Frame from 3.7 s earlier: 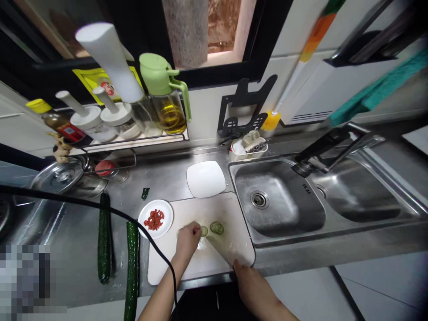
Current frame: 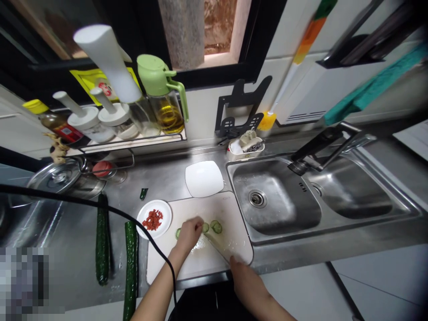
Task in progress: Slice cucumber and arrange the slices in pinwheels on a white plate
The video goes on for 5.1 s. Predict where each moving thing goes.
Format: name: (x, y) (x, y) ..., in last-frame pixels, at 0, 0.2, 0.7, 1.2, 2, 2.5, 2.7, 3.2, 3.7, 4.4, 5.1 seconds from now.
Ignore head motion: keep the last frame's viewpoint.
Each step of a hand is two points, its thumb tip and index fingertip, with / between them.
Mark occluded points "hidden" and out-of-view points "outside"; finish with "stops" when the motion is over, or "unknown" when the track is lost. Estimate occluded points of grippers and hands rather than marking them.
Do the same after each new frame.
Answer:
cleaver with black handle: (222, 251) (224, 250) (219, 243) (217, 244) (221, 251) (222, 249) (221, 251) (223, 250) (223, 251) (222, 247) (220, 243)
thin cucumber slice: (205, 228) (202, 228) (202, 227) (201, 227) (194, 228) (182, 232) stops
thin cucumber slice: (217, 227) (217, 227) (217, 227) (217, 227) (217, 227) (217, 227) (217, 227) (218, 229) (218, 229) (203, 229) (204, 227)
left hand: (199, 227)/(204, 227) (196, 228)/(199, 230) (195, 227)/(198, 228) (195, 226)/(198, 228) (190, 229)/(191, 232) (175, 234)/(177, 234) (180, 230)/(181, 230) (215, 229)/(216, 225) (216, 228)/(219, 226) (197, 230)/(200, 230) (197, 226)/(201, 230)
right hand: (243, 271)/(231, 260) (246, 272)/(232, 260) (236, 262)/(224, 252) (232, 261)/(222, 251) (242, 272)/(230, 259) stops

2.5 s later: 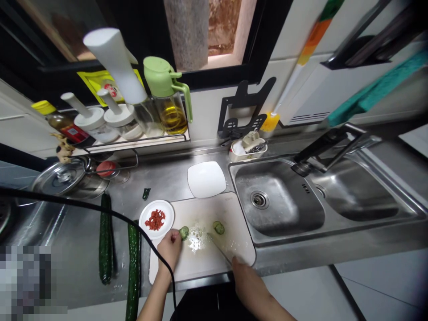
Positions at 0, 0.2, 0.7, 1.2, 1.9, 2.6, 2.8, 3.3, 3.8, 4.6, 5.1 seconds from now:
thin cucumber slice: (219, 228) (219, 228) (221, 229) (221, 230) (206, 229) (206, 228) (206, 228) (207, 228) (192, 229) (182, 233) (182, 233)
left hand: (178, 234)/(179, 235) (182, 230)/(184, 231) (218, 230)/(218, 226) (219, 228)/(221, 227) (200, 231)/(202, 231) (199, 227)/(203, 231) (199, 227)/(203, 231) (200, 227)/(203, 229) (188, 230)/(191, 233) (205, 226)/(205, 224) (214, 226)/(216, 225)

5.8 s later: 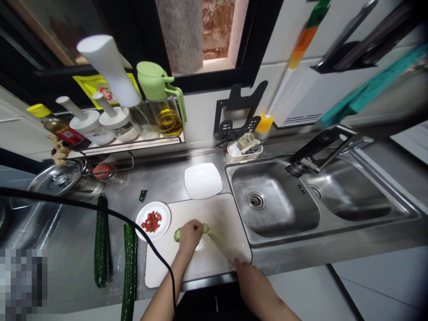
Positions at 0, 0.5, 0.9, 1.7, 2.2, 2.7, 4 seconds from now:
cleaver with black handle: (226, 251) (216, 246) (215, 244) (219, 250) (219, 254) (218, 254) (235, 222)
thin cucumber slice: (205, 229) (202, 231) (202, 231) (202, 231) (182, 232) (178, 234) (178, 234)
left hand: (200, 226)/(202, 230) (195, 231)/(199, 234) (195, 230)/(199, 234) (197, 230)/(199, 234) (180, 234)/(181, 235) (173, 236)/(173, 237) (175, 239)/(174, 234)
right hand: (250, 273)/(235, 263) (235, 263)/(222, 249) (234, 262)/(221, 248) (237, 272)/(224, 260) (239, 273)/(226, 261) (242, 274)/(227, 263) (236, 239)/(235, 225)

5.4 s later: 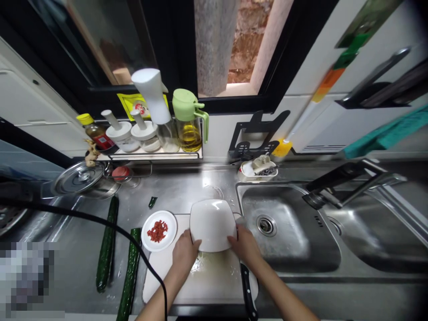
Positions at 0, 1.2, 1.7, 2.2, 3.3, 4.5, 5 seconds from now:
white square plate: (213, 226) (213, 240) stops
thin cucumber slice: (182, 250) (182, 250) (182, 249) (183, 247) (209, 239) (212, 219) (211, 218)
left hand: (197, 239)/(191, 235) (178, 255)/(178, 250) (178, 251)/(179, 250) (185, 251)/(184, 254) (211, 238)/(207, 233) (209, 216)/(210, 216) (209, 220)/(210, 216)
right hand: (232, 236)/(234, 229) (233, 256)/(235, 247) (232, 256)/(236, 247) (225, 252)/(222, 238) (216, 244)/(214, 247) (219, 221)/(217, 221) (217, 229)/(211, 221)

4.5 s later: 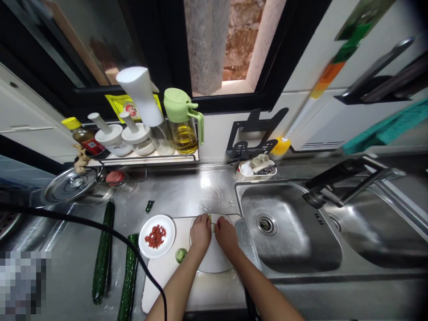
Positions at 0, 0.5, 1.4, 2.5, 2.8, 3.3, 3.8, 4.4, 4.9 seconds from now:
thin cucumber slice: (181, 255) (181, 255) hidden (183, 256) (198, 255) (205, 253) (209, 239) (210, 223) (210, 222)
left hand: (208, 219)/(209, 219) (208, 222)/(209, 218) (193, 241)/(195, 235) (184, 258)/(183, 260) (197, 257)/(194, 257) (201, 245)/(206, 255) (206, 241)/(205, 237) (205, 228)/(207, 224) (206, 226)/(208, 222)
right hand: (218, 224)/(216, 224) (217, 232)/(210, 224) (223, 247)/(215, 236) (209, 265)/(202, 256) (202, 253)/(199, 252) (210, 251)/(209, 251) (218, 236)/(216, 238) (217, 218)/(215, 221) (217, 216)/(215, 219)

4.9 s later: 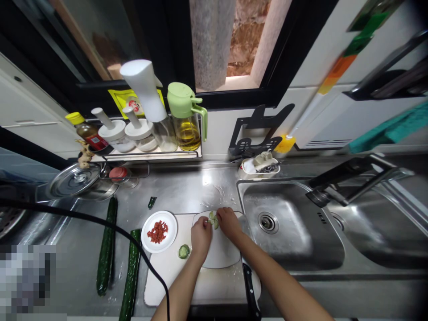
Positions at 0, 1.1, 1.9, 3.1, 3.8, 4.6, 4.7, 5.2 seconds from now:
thin cucumber slice: hidden (188, 243) (183, 251) (215, 246) (227, 237) (230, 237) stops
left hand: (208, 223)/(210, 219) (188, 245)/(188, 239) (179, 253)/(182, 249) (214, 243)/(214, 241) (224, 239)/(224, 239) stops
right hand: (219, 214)/(217, 216) (223, 245)/(219, 247) (219, 264)/(215, 267) (223, 246)/(216, 245) (234, 232)/(232, 235) (234, 251)/(228, 237) stops

